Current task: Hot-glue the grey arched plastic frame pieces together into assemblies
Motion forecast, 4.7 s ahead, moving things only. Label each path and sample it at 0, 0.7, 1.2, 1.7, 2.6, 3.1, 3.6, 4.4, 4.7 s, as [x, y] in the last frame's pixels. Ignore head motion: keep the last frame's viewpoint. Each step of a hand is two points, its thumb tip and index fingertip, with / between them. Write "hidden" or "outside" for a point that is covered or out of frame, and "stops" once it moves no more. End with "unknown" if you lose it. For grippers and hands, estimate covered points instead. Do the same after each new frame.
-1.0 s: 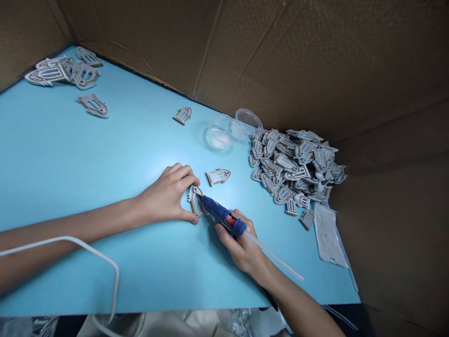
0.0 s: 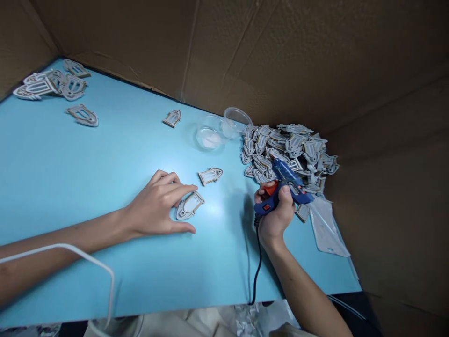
blue hot glue gun: [286, 180] [213, 214] [211, 213] [210, 212] [210, 213] [209, 212] [269, 179] hidden hidden
left hand: [191, 220]/[198, 191] [195, 224]/[191, 191] [198, 226]/[191, 193] [195, 225]/[189, 193] [194, 225]/[189, 193] [194, 224]/[189, 193] [196, 211]/[193, 177] [198, 215]/[195, 192] [193, 213]/[195, 191]
right hand: [283, 182]/[269, 187] [209, 223]/[217, 233] [207, 219]/[215, 231] [206, 219]/[219, 232] [207, 220]/[219, 232] [207, 221]/[220, 233] [267, 183]/[252, 184] unknown

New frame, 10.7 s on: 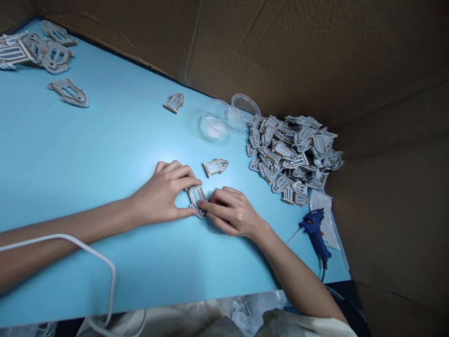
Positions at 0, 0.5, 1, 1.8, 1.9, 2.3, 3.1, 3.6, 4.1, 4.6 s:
right hand: [210, 211]/[198, 205] [213, 207]/[202, 203] [211, 212]/[200, 208] [212, 205]/[201, 202] [212, 206]/[201, 202] [210, 208]/[198, 202] [204, 211]/[198, 204] [202, 211]/[197, 205] [211, 202]/[203, 202] [208, 198]/[211, 202]

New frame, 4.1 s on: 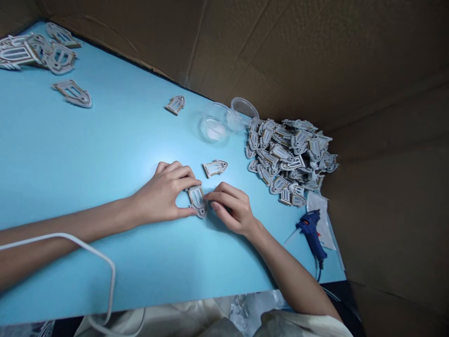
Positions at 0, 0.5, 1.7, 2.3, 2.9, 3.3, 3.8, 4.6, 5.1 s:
right hand: [210, 202]/[202, 202] [207, 198]/[211, 202] [236, 186]/[239, 190] [230, 188]/[235, 187] [215, 208]/[206, 202] [210, 208]/[207, 203] [211, 209]/[208, 215] unknown

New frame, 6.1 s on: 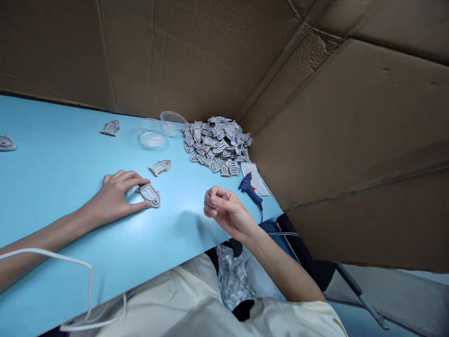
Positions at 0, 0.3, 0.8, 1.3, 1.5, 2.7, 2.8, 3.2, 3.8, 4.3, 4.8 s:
right hand: [209, 198]/[214, 201] [212, 191]/[215, 201] [262, 114]/[260, 152] [183, 114]/[185, 114] [193, 125]/[195, 132] [230, 256]/[232, 257] [225, 235]/[226, 226] [205, 150]/[208, 134] [191, 150]/[187, 151] [189, 157]/[188, 163] [190, 151]/[193, 157]

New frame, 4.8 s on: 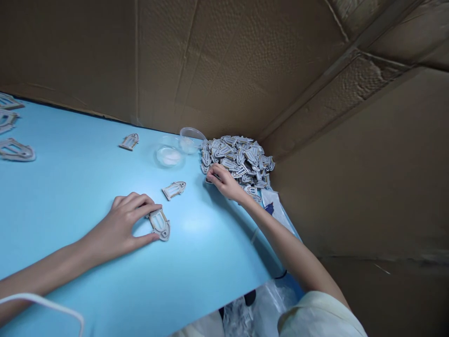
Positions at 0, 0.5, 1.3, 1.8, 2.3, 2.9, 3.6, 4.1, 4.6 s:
grey arched frame piece: [174, 190] [174, 190] [174, 190] [175, 195] [179, 222] [178, 226] [176, 228] [176, 229] [171, 228]
left hand: [157, 230]/[162, 210] [157, 230]/[162, 211] [157, 231]/[162, 211] [158, 231]/[163, 210] [158, 232]/[163, 211] [157, 233]/[163, 223] [158, 232]/[160, 227] [151, 205]/[146, 211] [157, 225]/[167, 215]
right hand: [208, 174]/[210, 181] [206, 151]/[210, 157] [201, 135]/[200, 134] [182, 207]/[172, 194] [186, 222]/[181, 210] [181, 234]/[175, 217] [176, 242]/[173, 213] [172, 254]/[171, 211] [168, 252]/[166, 212]

